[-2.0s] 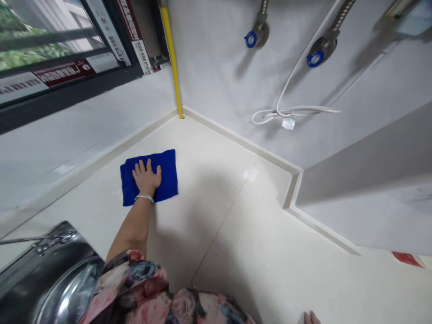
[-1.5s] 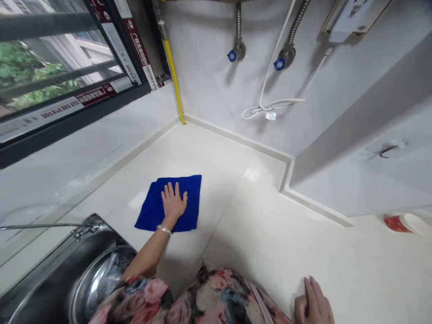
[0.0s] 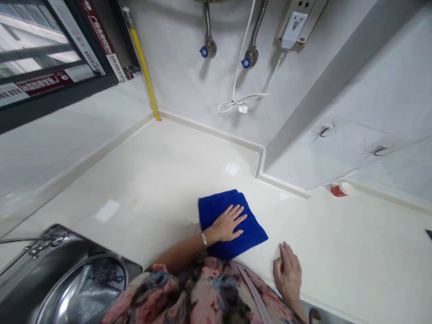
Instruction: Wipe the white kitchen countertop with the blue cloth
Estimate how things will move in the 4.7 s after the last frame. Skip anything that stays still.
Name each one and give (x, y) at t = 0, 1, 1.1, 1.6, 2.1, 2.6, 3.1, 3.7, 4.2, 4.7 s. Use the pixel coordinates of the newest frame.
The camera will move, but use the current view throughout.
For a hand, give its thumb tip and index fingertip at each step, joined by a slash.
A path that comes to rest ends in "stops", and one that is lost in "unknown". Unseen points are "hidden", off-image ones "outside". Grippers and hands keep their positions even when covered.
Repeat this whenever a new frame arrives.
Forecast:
blue cloth: (231, 224) (160, 189) (157, 182) (174, 169) (201, 180) (212, 205) (187, 219) (161, 183) (209, 191) (229, 215)
left hand: (242, 232)/(246, 216) (173, 180)/(169, 171) (169, 172)/(162, 165) (184, 160)/(174, 155) (213, 173)/(207, 163) (224, 200)/(222, 186) (197, 214)/(198, 201) (174, 171)/(162, 165) (222, 185)/(215, 173) (214, 232)/(219, 217)
right hand: (279, 259)/(280, 245) (280, 262)/(281, 246) (280, 262)/(281, 245) (279, 262)/(281, 245) (279, 261)/(280, 245) (279, 260)/(280, 245) (280, 260)/(281, 244) (280, 262)/(282, 245) (279, 261)/(280, 245) (272, 252)/(274, 236)

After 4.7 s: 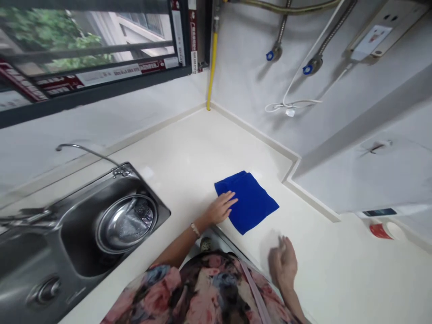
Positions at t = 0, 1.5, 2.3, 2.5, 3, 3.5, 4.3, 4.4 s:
blue cloth: (246, 201) (223, 199) (179, 188) (175, 176) (210, 176) (210, 190) stops
left hand: (229, 209)/(236, 200) (118, 280)/(113, 273) (81, 320)/(65, 322) (83, 320)/(67, 322) (83, 318)/(67, 320) (86, 316)/(69, 318) outside outside
right hand: (277, 250)/(283, 237) (206, 197)/(212, 184) (167, 190)/(165, 180) (164, 175)/(162, 167) (201, 174)/(203, 166) (199, 187)/(200, 177) (200, 192)/(198, 180) (199, 192)/(198, 180)

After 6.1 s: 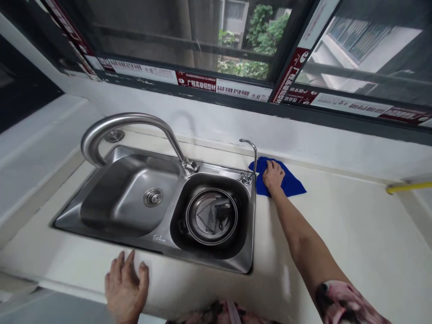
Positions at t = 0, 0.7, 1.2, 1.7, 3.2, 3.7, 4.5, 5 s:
blue cloth: (275, 177) (275, 249) (277, 262) (276, 194) (275, 175) (314, 194) (301, 268) (330, 306)
right hand: (266, 168)/(266, 161) (261, 239)/(258, 225) (262, 250)/(258, 238) (266, 187)/(267, 178) (265, 168)/(260, 161) (304, 183)/(310, 177) (289, 253)/(293, 238) (317, 292)/(317, 271)

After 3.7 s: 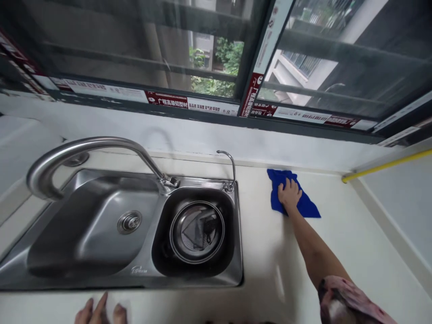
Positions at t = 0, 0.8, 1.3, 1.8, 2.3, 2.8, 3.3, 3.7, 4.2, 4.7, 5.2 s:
blue cloth: (290, 193) (289, 268) (318, 299) (332, 259) (272, 226) (277, 294) (325, 279) (346, 298) (284, 285) (268, 231) (315, 246)
right hand: (281, 185)/(285, 178) (276, 255)/(278, 239) (305, 288)/(303, 267) (322, 240)/(329, 233) (259, 217)/(260, 205) (266, 291)/(257, 273) (313, 268)/(311, 252) (334, 281)/(339, 269) (269, 275)/(272, 255) (258, 224)/(258, 211) (305, 235)/(307, 224)

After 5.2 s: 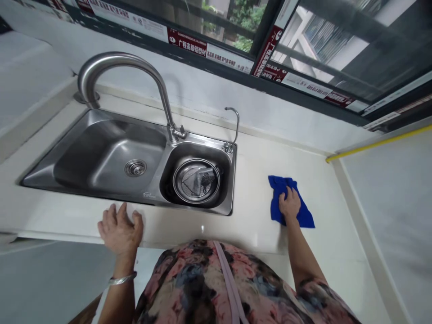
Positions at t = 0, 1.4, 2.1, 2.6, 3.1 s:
blue cloth: (289, 202) (257, 183) (277, 173) (294, 207) (276, 226)
right hand: (283, 193)/(287, 186) (248, 177)/(249, 168) (270, 166)/(272, 160) (288, 196)/(292, 191) (267, 215)/(272, 207)

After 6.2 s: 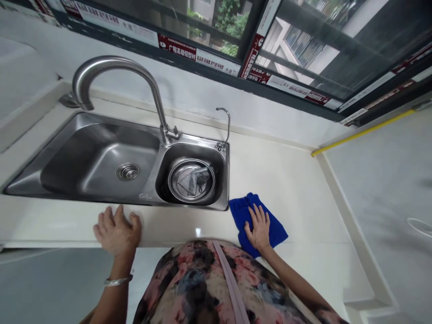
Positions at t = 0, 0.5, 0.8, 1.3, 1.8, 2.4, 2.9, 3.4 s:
blue cloth: (257, 224) (250, 222) (227, 220) (179, 222) (192, 228) (170, 227) (152, 216) (200, 233)
left hand: (133, 214)/(120, 207) (134, 214)/(124, 205) (133, 215)/(123, 206) (133, 215)/(123, 206) (134, 215)/(124, 206) (117, 226)/(114, 213) (117, 227)/(118, 213) (118, 222)/(124, 210)
right hand: (248, 222)/(248, 208) (241, 222)/(239, 208) (216, 221)/(213, 207) (166, 229)/(165, 208) (186, 242)/(175, 228) (158, 236)/(146, 222) (137, 217)/(131, 205) (196, 240)/(184, 233)

